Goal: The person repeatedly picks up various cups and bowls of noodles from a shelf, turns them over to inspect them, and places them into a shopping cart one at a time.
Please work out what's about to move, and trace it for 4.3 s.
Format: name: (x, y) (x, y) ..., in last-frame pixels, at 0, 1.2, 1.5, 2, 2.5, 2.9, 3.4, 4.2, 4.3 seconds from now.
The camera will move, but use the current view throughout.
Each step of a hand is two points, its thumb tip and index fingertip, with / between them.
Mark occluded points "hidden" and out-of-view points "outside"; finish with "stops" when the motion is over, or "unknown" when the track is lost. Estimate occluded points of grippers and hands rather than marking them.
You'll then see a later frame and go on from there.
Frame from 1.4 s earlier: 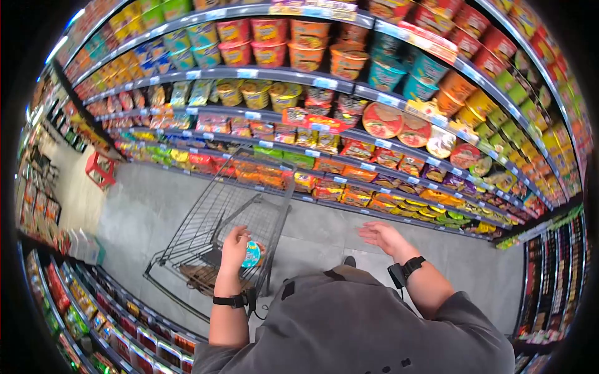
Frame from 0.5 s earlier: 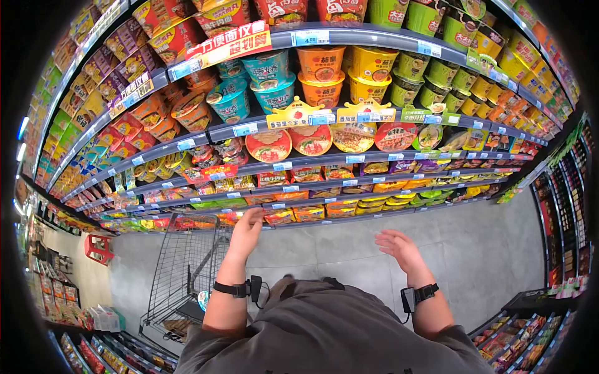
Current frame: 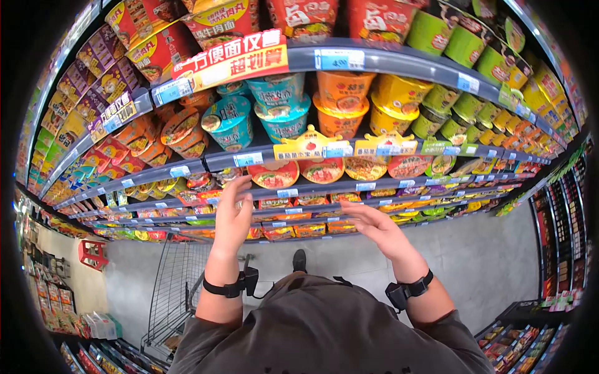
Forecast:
teal noodle cup: (277, 91) (268, 112) (261, 178) (227, 293) (198, 365) (191, 357) (197, 331) stops
left hand: (249, 196)/(249, 179) (243, 151)/(221, 115) (243, 225)/(217, 193) (221, 326)/(201, 305) outside/(192, 371) (186, 368)/(187, 364) (193, 338)/(197, 341) (186, 349)/(185, 344) (185, 353)/(184, 348)
right hand: (357, 226)/(346, 210) (326, 148)/(306, 125) (327, 191)/(302, 165) (264, 284)/(246, 271) (200, 362)/(200, 355) (187, 351)/(189, 345) (191, 322)/(195, 320) (191, 317)/(195, 314) (194, 317)/(196, 315)

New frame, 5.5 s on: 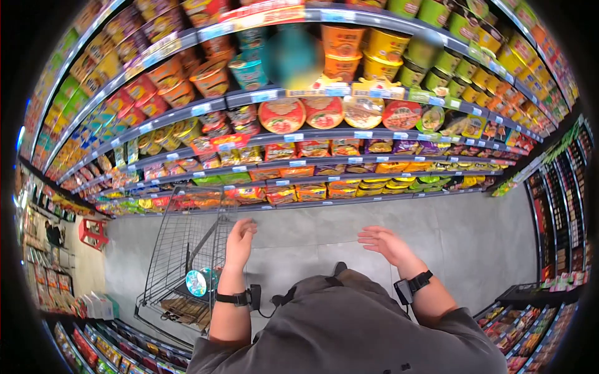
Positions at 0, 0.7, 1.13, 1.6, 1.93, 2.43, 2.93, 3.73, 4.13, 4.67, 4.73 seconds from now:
orange noodle cup: (343, 41) (343, 41) (343, 41) (342, 45) (342, 43) (348, 81) (299, 163) (184, 291) (169, 264) (206, 246) (209, 247)
left hand: (249, 232)/(250, 220) (320, 158)/(320, 147) (319, 63)/(317, 49) (329, 47)/(325, 36) (331, 50)/(318, 30) (338, 101)/(323, 78) (286, 185)/(272, 162) (183, 309)/(176, 300) (168, 280)/(164, 274) (200, 250)/(204, 254) (206, 252)/(210, 256)
right hand: (373, 234)/(364, 230) (416, 180)/(406, 175) (384, 90)/(374, 77) (364, 53)/(357, 42) (374, 61)/(367, 52) (394, 105)/(377, 84) (349, 162)/(322, 153) (198, 276)/(194, 273) (172, 248)/(174, 248) (204, 238)/(207, 239) (204, 238)/(207, 239)

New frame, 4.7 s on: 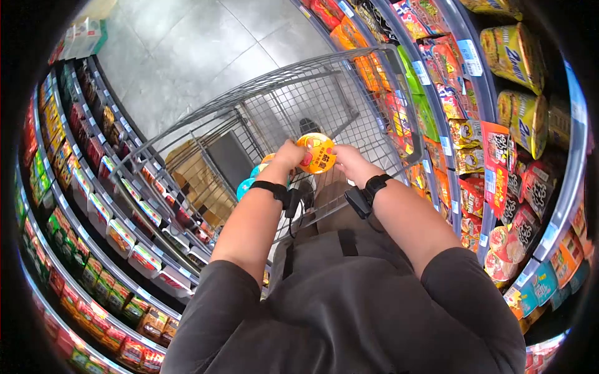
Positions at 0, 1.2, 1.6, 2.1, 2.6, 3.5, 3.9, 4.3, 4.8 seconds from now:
yellow tomato-egg noodle cup: (512, 334) (512, 334) (512, 334) (512, 334) (512, 334) (512, 334) (511, 334) (508, 335) (486, 342)
left hand: (302, 146)/(297, 147) (227, 231)/(227, 212) (219, 278)/(219, 265) (332, 319)/(348, 309) (435, 326)/(443, 321) (490, 336)/(498, 334) (510, 336)/(520, 334) (506, 335)/(519, 334) (476, 355)/(488, 354)
right hand: (328, 150)/(326, 147) (359, 200)/(350, 188) (377, 273)/(371, 262) (399, 312)/(400, 303) (407, 334)/(410, 328) (463, 345)/(470, 337) (494, 346)/(502, 344) (494, 348)/(501, 346) (472, 351)/(485, 339)

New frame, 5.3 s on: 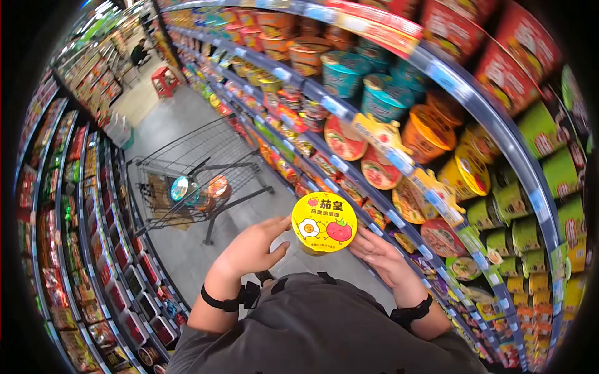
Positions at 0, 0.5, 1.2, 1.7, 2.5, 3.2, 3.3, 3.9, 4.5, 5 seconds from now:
yellow tomato-egg noodle cup: (324, 223) (185, 198) (180, 167) (205, 171) (210, 179) stops
left hand: (285, 247)/(293, 218) (158, 224)/(157, 201) (160, 171)/(163, 167) (198, 166)/(195, 167) (201, 172)/(199, 174) (163, 172)/(167, 167) (168, 166)/(173, 161) (255, 191)/(265, 183) (366, 226)/(381, 212) (441, 183)/(450, 157)
right hand: (369, 258)/(358, 227) (201, 208)/(203, 192) (187, 157)/(191, 157) (206, 160)/(207, 164) (209, 167)/(209, 170) (230, 200)/(232, 196) (236, 207)/(239, 202) (316, 311)/(321, 301) (388, 343)/(391, 331) (462, 233)/(469, 215)

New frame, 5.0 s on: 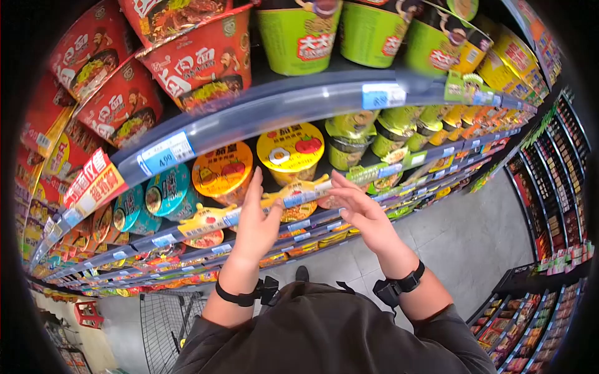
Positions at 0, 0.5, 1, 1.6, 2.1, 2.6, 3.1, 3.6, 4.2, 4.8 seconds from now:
yellow tomato-egg noodle cup: (291, 152) (297, 161) (326, 204) (259, 336) outside outside (179, 356) stops
left hand: (278, 201)/(258, 170) (291, 195)/(260, 156) (314, 269)/(285, 233) (272, 371)/(244, 358) outside outside (177, 364)/(177, 361) (174, 358)/(178, 359) outside/(167, 373) outside
right hand: (342, 212)/(329, 192) (332, 193)/(317, 177) (388, 228)/(375, 231) (290, 323)/(271, 313) outside outside/(176, 372) (169, 346)/(175, 347) (172, 345)/(178, 347) (167, 344)/(170, 341) (198, 360)/(199, 355)

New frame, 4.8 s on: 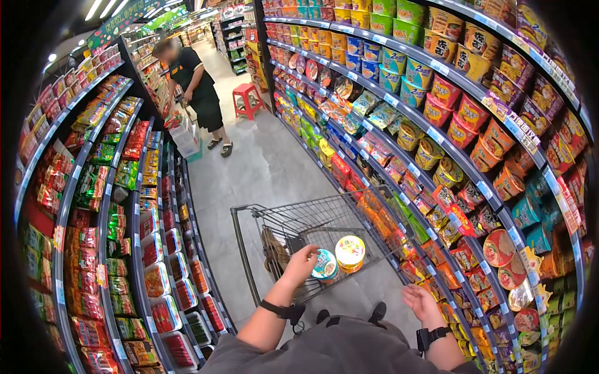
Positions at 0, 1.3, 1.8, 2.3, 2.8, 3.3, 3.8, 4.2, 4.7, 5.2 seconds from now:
orange noodle cup: (549, 262) (549, 262) (549, 262) (548, 267) (550, 285) (502, 313) (428, 330) (372, 329) (337, 263) (316, 233)
left hand: (315, 256)/(318, 248) (494, 321)/(498, 313) (544, 275)/(549, 260) (549, 269)/(552, 251) (546, 299)/(552, 284) (498, 328)/(495, 317) (422, 351)/(414, 343) (358, 350)/(352, 341) (327, 279)/(322, 275) (305, 231)/(303, 234)
right hand: (416, 290)/(410, 285) (489, 367)/(488, 362) (548, 312)/(549, 299) (556, 287)/(558, 274) (557, 310)/(557, 290) (524, 326)/(518, 310) (464, 336)/(450, 320) (410, 334)/(394, 318) (370, 254)/(356, 250) (327, 219)/(324, 223)

